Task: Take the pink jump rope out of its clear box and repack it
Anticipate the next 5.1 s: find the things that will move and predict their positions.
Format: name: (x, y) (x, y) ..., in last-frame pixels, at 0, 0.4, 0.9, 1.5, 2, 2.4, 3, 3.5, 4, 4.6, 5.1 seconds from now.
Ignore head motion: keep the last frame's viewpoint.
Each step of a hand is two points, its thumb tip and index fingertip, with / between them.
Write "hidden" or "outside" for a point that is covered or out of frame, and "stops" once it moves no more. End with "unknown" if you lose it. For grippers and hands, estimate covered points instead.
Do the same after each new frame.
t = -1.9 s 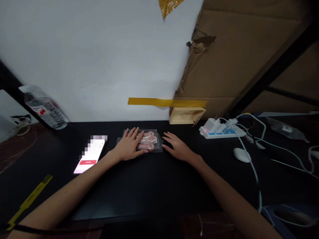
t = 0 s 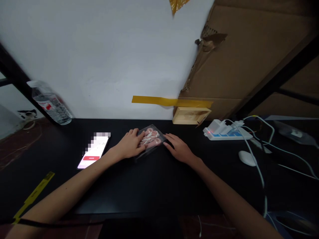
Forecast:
clear plastic box: (149, 141) (154, 143) (156, 143) (156, 143) (156, 143) (156, 143) (156, 143) (156, 143) (153, 143) (150, 141) (147, 141)
left hand: (147, 145)/(147, 133) (139, 139)/(146, 132) (140, 144)/(144, 132) (142, 143)/(143, 134) (142, 144)/(143, 133) (142, 144)/(143, 133) (142, 144)/(143, 134) (141, 144)/(143, 135) (145, 146)/(144, 134) (137, 133)/(143, 131) (150, 149)/(150, 129)
right hand: (164, 143)/(162, 135) (165, 144)/(162, 134) (165, 147)/(163, 134) (168, 146)/(164, 134) (168, 148)/(165, 135) (169, 146)/(165, 134) (168, 145)/(165, 135) (168, 146)/(165, 136) (166, 146)/(165, 135) (168, 141)/(165, 135) (166, 150)/(163, 138)

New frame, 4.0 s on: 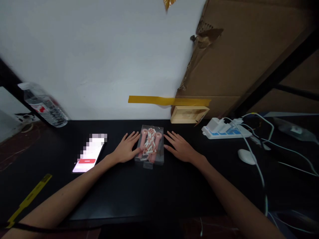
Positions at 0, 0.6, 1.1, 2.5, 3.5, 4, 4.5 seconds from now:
clear plastic box: (150, 144) (147, 142) (143, 142) stops
left hand: (143, 147)/(142, 135) (134, 134)/(140, 131) (147, 149)/(148, 129) (150, 149)/(148, 130) (153, 154)/(152, 133) (154, 155)/(153, 133) (151, 153)/(151, 131)
right hand: (164, 146)/(163, 135) (166, 141)/(163, 135) (164, 151)/(161, 138) (163, 152)/(160, 139) (161, 147)/(158, 140) (161, 145)/(160, 143) (164, 142)/(164, 142)

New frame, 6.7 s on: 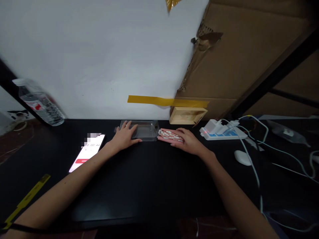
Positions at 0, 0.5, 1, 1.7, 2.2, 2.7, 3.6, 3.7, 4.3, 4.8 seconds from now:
clear plastic box: (139, 130) (146, 122) (153, 122) stops
pink beaded jump rope: (171, 136) (164, 145) (151, 143) stops
left hand: (140, 140)/(137, 125) (133, 130)/(138, 131) (147, 148)/(147, 136) (146, 150)/(146, 138) (148, 152)/(147, 137) (147, 149)/(144, 136) (147, 152)/(145, 136) (147, 151)/(145, 136) (148, 154)/(144, 135) (153, 156)/(152, 136)
right hand: (172, 144)/(170, 130) (168, 154)/(162, 140) (148, 153)/(148, 135) (156, 156)/(155, 134) (162, 155)/(160, 131) (158, 152)/(156, 134) (159, 152)/(158, 133) (159, 153)/(158, 133) (158, 161)/(155, 136) (162, 158)/(160, 134)

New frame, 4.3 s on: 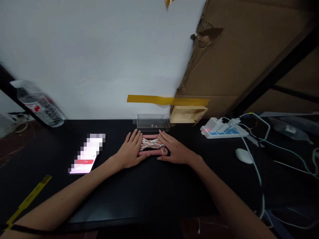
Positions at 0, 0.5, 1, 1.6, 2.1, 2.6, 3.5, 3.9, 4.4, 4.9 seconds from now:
pink beaded jump rope: (152, 144) (153, 143) (152, 142) (148, 135) (149, 140) (149, 143) (149, 145) stops
left hand: (148, 153)/(144, 135) (153, 155)/(152, 136) (149, 151)/(149, 132) (153, 138)/(156, 138) (147, 142)/(161, 145) (149, 149)/(159, 147) (145, 150)/(164, 147) (144, 153)/(164, 149) (146, 151)/(166, 150) (145, 149)/(164, 147)
right hand: (158, 160)/(156, 135) (163, 157)/(161, 134) (160, 152)/(157, 134) (161, 117)/(143, 122) (150, 121)/(137, 128) (155, 118)/(137, 126) (148, 123)/(136, 128) (151, 126)/(135, 127) (152, 127)/(135, 128) (150, 125)/(135, 127)

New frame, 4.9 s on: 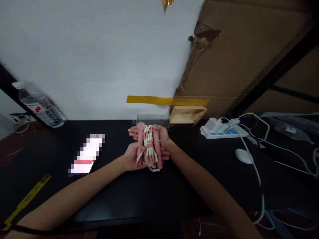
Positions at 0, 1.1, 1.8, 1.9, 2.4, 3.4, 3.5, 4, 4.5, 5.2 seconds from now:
pink beaded jump rope: (149, 146) (148, 146) (148, 145) (148, 146) (143, 133) (151, 143) stops
left hand: (144, 149)/(163, 147) (145, 146)/(163, 147) (146, 145)/(164, 149) (146, 145)/(164, 148) (147, 144)/(147, 140) (152, 153)/(149, 137) (152, 153)/(150, 137) (147, 147)/(150, 137) (148, 149)/(149, 137) (147, 145)/(149, 137)
right hand: (149, 125)/(135, 128) (153, 117)/(135, 128) (155, 116)/(134, 127) (155, 116)/(134, 127) (160, 109)/(147, 112) (156, 150)/(154, 134) (156, 152)/(154, 134) (158, 149)/(153, 135) (160, 146)/(154, 135) (158, 150)/(154, 134)

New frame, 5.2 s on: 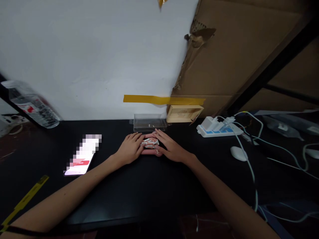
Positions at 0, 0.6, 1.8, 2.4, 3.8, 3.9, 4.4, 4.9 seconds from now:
clear plastic box: (150, 122) (150, 122) (150, 122) (142, 128) (140, 138) stops
pink beaded jump rope: (150, 143) (147, 143) (149, 144) (158, 145) (167, 141) (166, 140) (163, 138) (164, 138)
left hand: (144, 144)/(146, 137) (143, 149)/(139, 134) (147, 148)/(146, 130) (138, 132)/(136, 125) (136, 141)/(139, 130) (139, 143)/(141, 130) (144, 145)/(142, 130) (143, 144)/(142, 129)
right hand: (155, 149)/(152, 133) (157, 155)/(156, 131) (151, 157)/(147, 140) (163, 153)/(155, 140) (171, 149)/(167, 132) (170, 148)/(167, 131) (163, 146)/(163, 130) (170, 146)/(168, 125)

